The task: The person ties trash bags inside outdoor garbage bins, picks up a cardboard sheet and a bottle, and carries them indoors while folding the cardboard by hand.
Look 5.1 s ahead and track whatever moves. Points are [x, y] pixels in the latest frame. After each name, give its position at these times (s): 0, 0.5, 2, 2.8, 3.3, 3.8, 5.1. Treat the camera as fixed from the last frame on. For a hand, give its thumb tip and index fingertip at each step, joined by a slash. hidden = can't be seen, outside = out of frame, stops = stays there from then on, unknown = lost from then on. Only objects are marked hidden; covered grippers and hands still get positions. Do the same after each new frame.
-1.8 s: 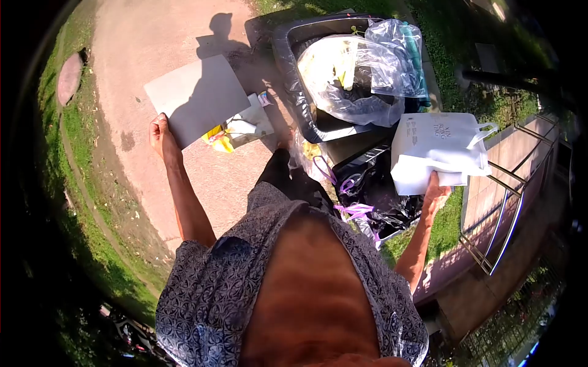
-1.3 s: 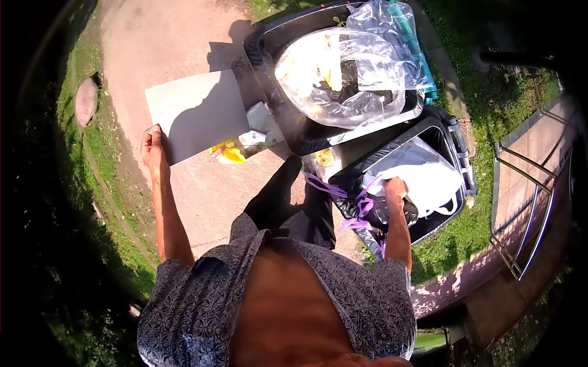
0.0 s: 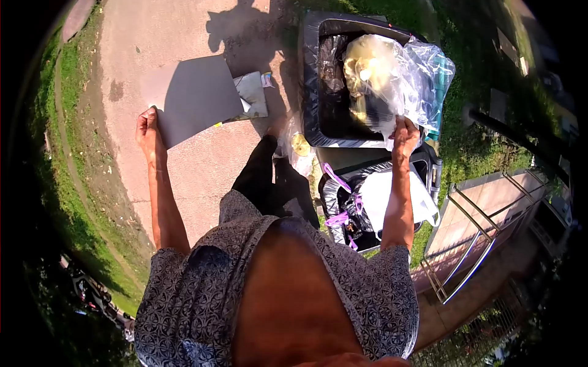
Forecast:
white and grey cardboard sheet: [193, 99] [194, 95] [273, 115] [258, 93] [285, 160] [270, 200] outside
large clear plastic bag of food scraps: [381, 81] [384, 83] [359, 83] [359, 83] [359, 83] [359, 83] hidden
metal dustpan with long handle: [250, 96] [250, 96] [250, 96] [242, 98] [240, 98] [193, 116] [120, 39]
yellow plastic bag: [219, 125] [219, 125] [219, 125] [197, 95] [185, 99] [143, 153] [89, 19]
white plastic bottle with small drink cartons: [237, 103] [237, 103] [237, 103] [234, 101] [234, 103] [192, 121] [123, 36]
left hand: [150, 111]/[155, 111] [154, 105]/[159, 106] [218, 115]/[213, 105] [221, 111]/[216, 111] [206, 114]/[203, 117] [140, 146]/[144, 153] [76, 33]/[83, 33]
right hand: [399, 117]/[395, 118] [417, 107]/[412, 108] [272, 113]/[274, 108] [261, 99]/[265, 97] [287, 166]/[293, 165] [276, 199]/[282, 193] outside

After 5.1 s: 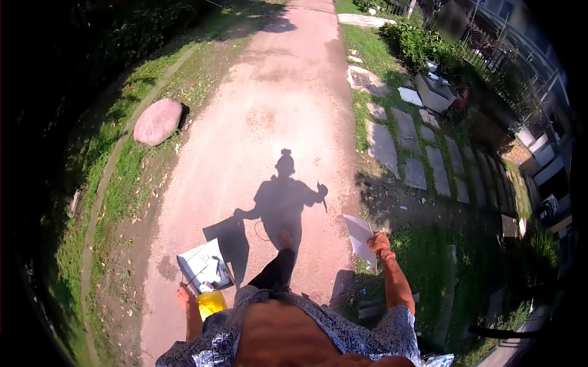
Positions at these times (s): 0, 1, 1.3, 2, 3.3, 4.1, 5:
white and grey cardboard sheet: [361, 240] [362, 128] [357, 84] hidden [336, 32] [338, 18] [344, 11]
metal dustpan with long handle: [205, 268] [276, 77] [280, 61] [290, 31] [306, 10] [310, 2] outside
yellow plastic bag: [211, 305] [272, 101] [280, 78] [291, 39] [303, 14] [309, 5] [319, 2]
white plastic bottle with small drink cartons: [211, 272] [279, 80] [282, 63] [291, 32] [306, 11] [311, 3] [322, 1]
left hand: [180, 281]/[189, 289] [253, 84]/[257, 86] [266, 64]/[269, 67] [281, 32]/[283, 33] [297, 8]/[299, 9] [305, 2]/[306, 2] outside
right hand: [367, 241]/[368, 240] [366, 127]/[369, 127] [361, 81]/[362, 84] [346, 63]/[347, 66] [339, 32]/[340, 33] [338, 17]/[340, 19] [346, 11]/[347, 11]

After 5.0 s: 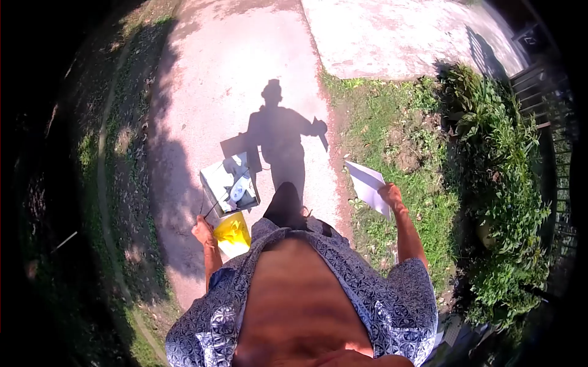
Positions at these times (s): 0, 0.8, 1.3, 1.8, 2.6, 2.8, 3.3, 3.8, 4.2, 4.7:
white and grey cardboard sheet: [367, 188] [388, 121] [426, 36] outside outside outside hidden hidden hidden hidden
metal dustpan with long handle: [230, 184] [321, 7] outside outside outside [501, 1] [510, 5] hidden hidden hidden
yellow plastic bag: [232, 233] [312, 24] outside outside outside hidden hidden hidden hidden hidden
white plastic bottle with small drink cartons: [239, 189] [323, 11] outside outside outside [482, 5] [499, 18] hidden hidden hidden
left hand: [199, 214]/[207, 224] [298, 10]/[299, 14] outside outside outside outside unknown
right hand: [382, 190]/[382, 190] [389, 123]/[390, 127] [431, 38]/[433, 42] outside [471, 1]/[469, 1] [479, 6]/[477, 6] [491, 7]/[489, 6] [503, 10]/[501, 9] [507, 9]/[505, 7] unknown

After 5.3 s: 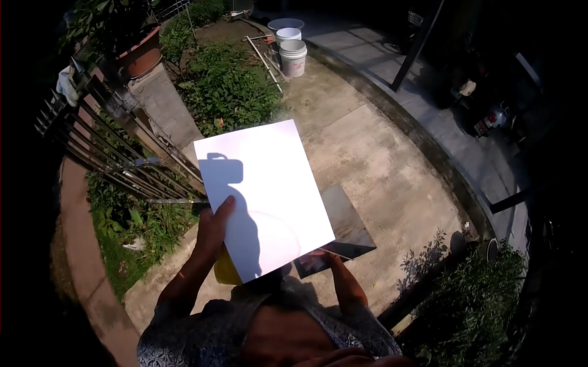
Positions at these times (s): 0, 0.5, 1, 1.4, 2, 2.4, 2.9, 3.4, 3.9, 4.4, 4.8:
white and grey cardboard sheet: [264, 197] [310, 86] [332, 40] [338, 14] [336, 6] outside outside outside outside outside outside
metal dustpan with long handle: [345, 228] [369, 97] [364, 52] [363, 25] [356, 11] outside outside outside outside outside outside
yellow plastic bag: [226, 268] [270, 166] [327, 89] [339, 51] [333, 33] [341, 21] [336, 2] outside outside outside [276, 4]
white plastic bottle with small drink cartons: hidden [338, 175] [375, 103] [380, 65] [374, 39] [369, 29] [359, 9] [348, 2] outside outside outside
left hand: [230, 199]/[237, 210] [288, 81]/[278, 87] [321, 35]/[323, 45] [334, 13]/[337, 21] [330, 4]/[331, 9] outside/[338, 2] outside outside outside outside outside
right hand: [337, 257]/[323, 255] [334, 159]/[329, 159] [378, 102]/[372, 105] [382, 65]/[377, 66] [376, 39]/[374, 41] [371, 28]/[369, 30] [360, 8]/[359, 10] [348, 0]/[347, 3] outside outside outside

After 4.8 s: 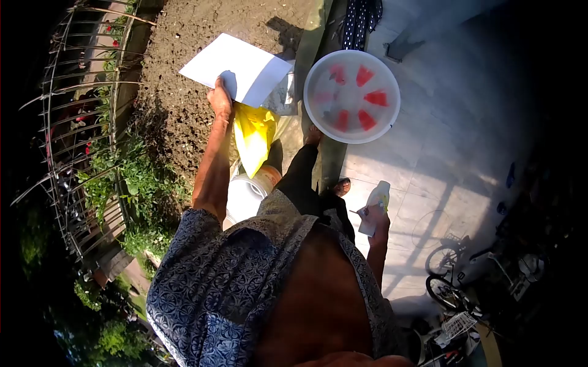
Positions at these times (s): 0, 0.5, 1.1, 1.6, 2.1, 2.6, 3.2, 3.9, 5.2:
white and grey cardboard sheet: [236, 70] [274, 3] outside outside outside [394, 88] [486, 206] [521, 213] [532, 265]
metal dustpan with long handle: [282, 94] [304, 24] [315, 15] [327, 22] [346, 21] [375, 22] hidden hidden hidden
yellow plastic bag: [254, 136] [289, 63] [310, 43] stops
white plastic bottle with small drink cartons: [375, 207] [367, 193] [364, 186] [365, 179] [369, 181] [431, 158] [493, 202] [525, 207] [540, 257]
left hand: [219, 76]/[226, 84] [259, 6]/[264, 10] outside outside outside [385, 82]/[381, 88] [489, 192]/[480, 196] [522, 210]/[521, 202] [538, 258]/[536, 255]
right hand: [375, 208]/[374, 204] [367, 191]/[366, 191] [369, 183]/[358, 189] [367, 177]/[362, 181] [369, 181]/[367, 183] [430, 160]/[429, 155] [491, 211]/[490, 198] [522, 214]/[519, 212] [538, 261]/[537, 261]

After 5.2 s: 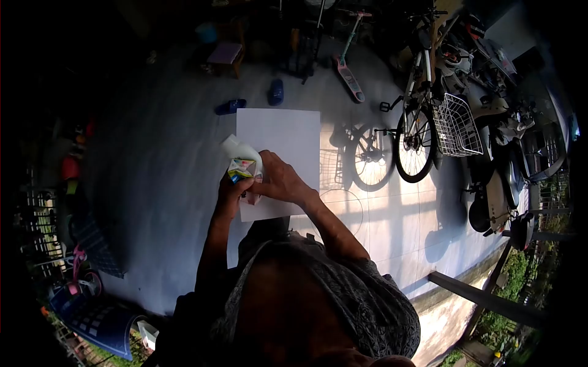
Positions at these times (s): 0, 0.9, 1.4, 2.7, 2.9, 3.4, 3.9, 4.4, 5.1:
white and grey cardboard sheet: [278, 163] [249, 34] [250, 16] [261, 74] [261, 74] [257, 59] [261, 59] [286, 70] [292, 54]
white plastic bottle with small drink cartons: [243, 162] [228, 37] [235, 21] [251, 80] [251, 81] [249, 65] [256, 66] [284, 75] [286, 58]
left hand: [248, 181]/[250, 167] [235, 40]/[235, 42] [240, 21]/[239, 23] [258, 79]/[256, 82] [259, 81]/[257, 83] [255, 66]/[256, 66] [260, 66]/[259, 67] [287, 76]/[285, 76] [296, 60]/[289, 58]
right hand: [252, 187]/[257, 161] [243, 39]/[245, 34] outside outside outside outside outside outside outside

